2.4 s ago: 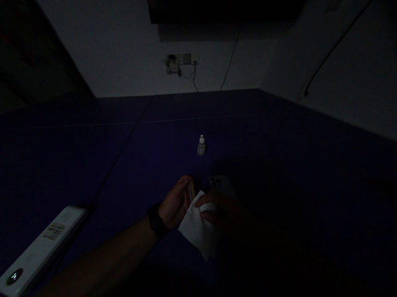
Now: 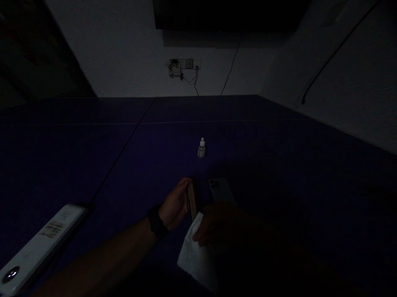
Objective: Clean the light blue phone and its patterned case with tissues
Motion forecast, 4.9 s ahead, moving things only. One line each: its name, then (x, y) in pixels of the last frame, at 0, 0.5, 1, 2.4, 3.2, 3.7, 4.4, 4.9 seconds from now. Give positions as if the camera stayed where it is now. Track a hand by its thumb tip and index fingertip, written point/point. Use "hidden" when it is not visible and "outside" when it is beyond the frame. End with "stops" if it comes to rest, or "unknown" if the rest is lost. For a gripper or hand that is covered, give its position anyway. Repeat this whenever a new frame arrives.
white tissue: (197, 254) (194, 235) (193, 220) (191, 206) (195, 245) (188, 231) (209, 188) (209, 194)
patterned phone case: (193, 204) (192, 197) (192, 189) (198, 238) (192, 201) (192, 196) (206, 210) (203, 216)
left hand: (191, 181)/(191, 186) (191, 182)/(191, 188) (193, 182)/(192, 188) (194, 184)/(196, 188) (190, 180)/(190, 185) (186, 175)/(189, 183) (213, 233)/(209, 191) (212, 237)/(213, 197)
right hand: (196, 246)/(191, 243) (193, 225)/(189, 223) (192, 211)/(189, 209) (192, 199)/(187, 198) (203, 257)/(192, 235) (193, 246)/(184, 215) (206, 253)/(209, 187) (222, 209)/(208, 185)

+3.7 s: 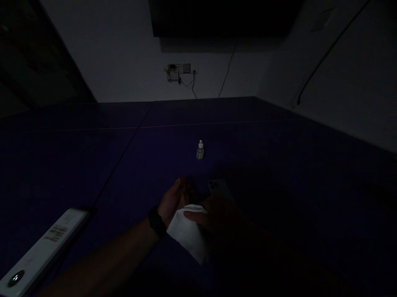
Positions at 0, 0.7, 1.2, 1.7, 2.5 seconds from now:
white tissue: (188, 231) (207, 189) (207, 194) (208, 203) (210, 208)
patterned phone case: (192, 197) (205, 211) (203, 217) (203, 222) (199, 223)
left hand: (185, 176)/(188, 185) (212, 233)/(207, 192) (212, 236)/(212, 197) (211, 240)/(210, 198) (212, 240)/(211, 195)
right hand: (193, 246)/(184, 215) (206, 252)/(208, 188) (219, 209)/(206, 186) (222, 217)/(202, 192) (225, 224)/(203, 205)

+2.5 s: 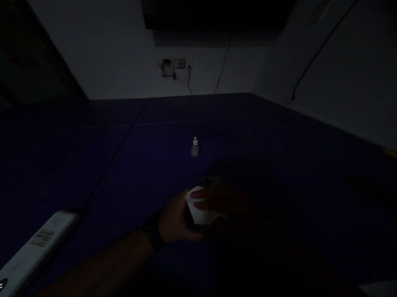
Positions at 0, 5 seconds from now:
white tissue: (202, 207) (210, 226)
patterned phone case: (194, 221) (198, 199)
right hand: (217, 223)/(195, 204) (222, 242)/(196, 224)

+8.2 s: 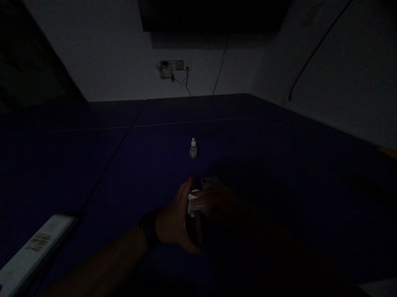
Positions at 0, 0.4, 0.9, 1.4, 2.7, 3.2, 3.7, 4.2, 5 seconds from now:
white tissue: (195, 202) (199, 205) (200, 211) (200, 214) (200, 204) (200, 206) (200, 218) (200, 222) (199, 210)
left hand: (199, 263)/(187, 179) (196, 263)/(189, 180) (198, 265)/(189, 180) (197, 265)/(188, 179) (198, 264)/(192, 178) (195, 266)/(193, 179) (197, 260)/(195, 179) (196, 263)/(197, 182) (198, 261)/(198, 183)
right hand: (198, 211)/(187, 204) (205, 216)/(189, 207) (210, 217)/(189, 211) (210, 224)/(191, 218) (210, 214)/(191, 201) (212, 219)/(192, 205) (211, 227)/(190, 218) (212, 235)/(191, 221) (207, 223)/(190, 209)

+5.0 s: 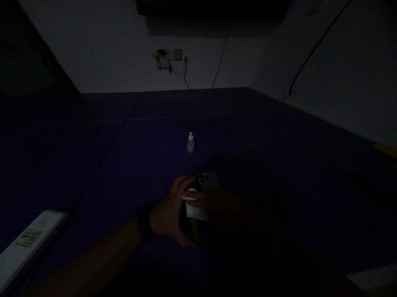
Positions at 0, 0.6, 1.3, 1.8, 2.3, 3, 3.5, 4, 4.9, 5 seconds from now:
white tissue: (195, 205) (200, 232) (196, 201) (195, 209) (187, 216) (197, 193) (195, 186) (192, 187) (198, 190) (201, 199)
patterned phone case: (189, 222) (192, 205) (190, 220) (190, 223) (189, 192) (196, 211) (195, 206) (196, 203) (195, 209) (191, 210)
left hand: (193, 255)/(195, 178) (190, 253)/(195, 179) (191, 254)/(195, 180) (192, 256)/(195, 181) (193, 242)/(185, 173) (205, 238)/(201, 187) (205, 231)/(201, 186) (203, 229)/(202, 186) (205, 231)/(203, 186) (205, 233)/(203, 187)
right hand: (203, 218)/(185, 204) (205, 243)/(186, 234) (206, 208)/(185, 199) (206, 215)/(184, 212) (195, 236)/(178, 209) (195, 237)/(194, 189) (193, 231)/(195, 179) (192, 232)/(191, 182) (194, 232)/(195, 187) (193, 229)/(194, 193)

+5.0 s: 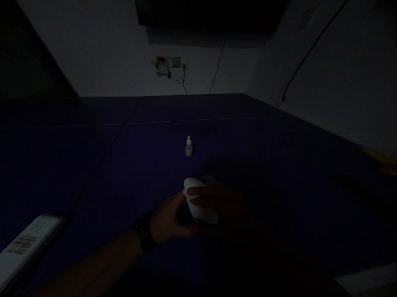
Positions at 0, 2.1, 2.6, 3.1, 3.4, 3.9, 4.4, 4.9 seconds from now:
white tissue: (198, 201) hidden hidden hidden (200, 208) (197, 212) (201, 186) (203, 178)

